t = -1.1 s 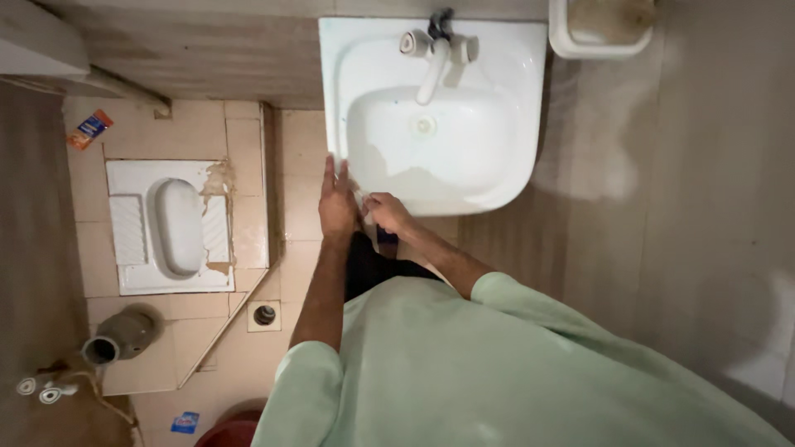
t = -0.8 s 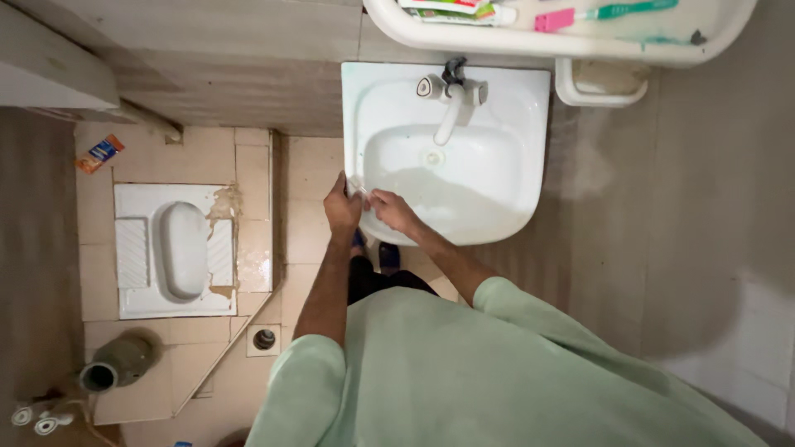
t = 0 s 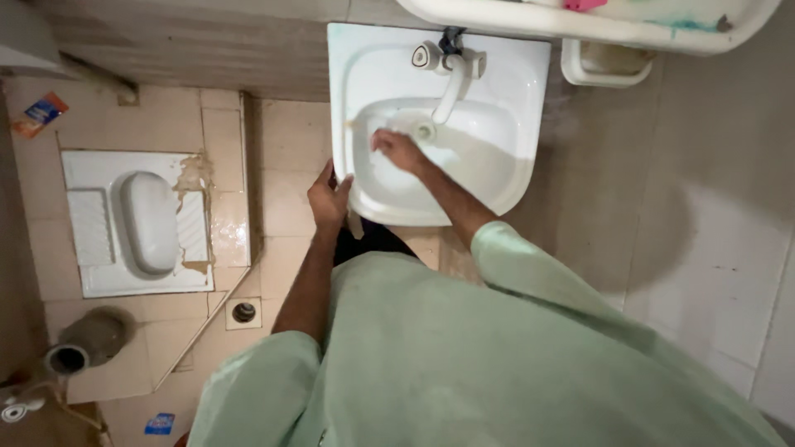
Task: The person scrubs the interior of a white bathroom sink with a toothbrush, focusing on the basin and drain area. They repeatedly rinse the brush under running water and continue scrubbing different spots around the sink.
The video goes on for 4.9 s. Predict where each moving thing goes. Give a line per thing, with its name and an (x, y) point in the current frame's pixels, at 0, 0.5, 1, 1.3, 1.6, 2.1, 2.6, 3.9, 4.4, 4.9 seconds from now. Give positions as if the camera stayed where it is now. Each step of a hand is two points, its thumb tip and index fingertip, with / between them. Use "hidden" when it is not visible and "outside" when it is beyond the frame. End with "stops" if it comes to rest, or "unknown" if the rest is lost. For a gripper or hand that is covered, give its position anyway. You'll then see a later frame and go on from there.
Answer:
pale toothbrush with orange bristles: (365, 132) (378, 135) (368, 130) (370, 127) (370, 138) (370, 135) (362, 136) (348, 94) (347, 103) (348, 93)
left hand: (350, 176)/(335, 155) (351, 186)/(337, 169) (350, 187)/(336, 173) (350, 190)/(335, 178) (348, 192)/(336, 180) (347, 194)/(334, 182) (348, 193)/(334, 181) (351, 190)/(337, 176) (346, 187)/(333, 159) (346, 177)/(335, 151)
right hand: (371, 144)/(371, 150) (387, 146)/(383, 148) (371, 137)/(373, 143) (372, 136)/(371, 147) (377, 146)/(378, 156) (375, 138)/(382, 153) (365, 140)/(371, 154) (351, 102)/(357, 108) (344, 108)/(354, 120) (348, 93)/(354, 100)

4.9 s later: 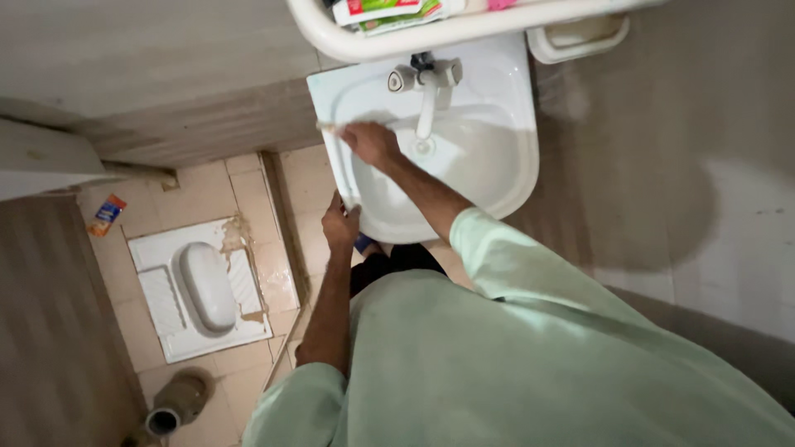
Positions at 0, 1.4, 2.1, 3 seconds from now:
pale toothbrush with orange bristles: (339, 132) (428, 189) (417, 202) (401, 183)
white tap knob: (451, 72) (451, 72) (452, 103) (453, 116)
left hand: (357, 207)/(342, 186) (425, 186)/(427, 178) (420, 194)/(419, 188) (406, 179)/(413, 174)
right hand: (339, 132)/(347, 136) (435, 202)/(429, 192) (453, 85)/(448, 98) (401, 169)/(393, 161)

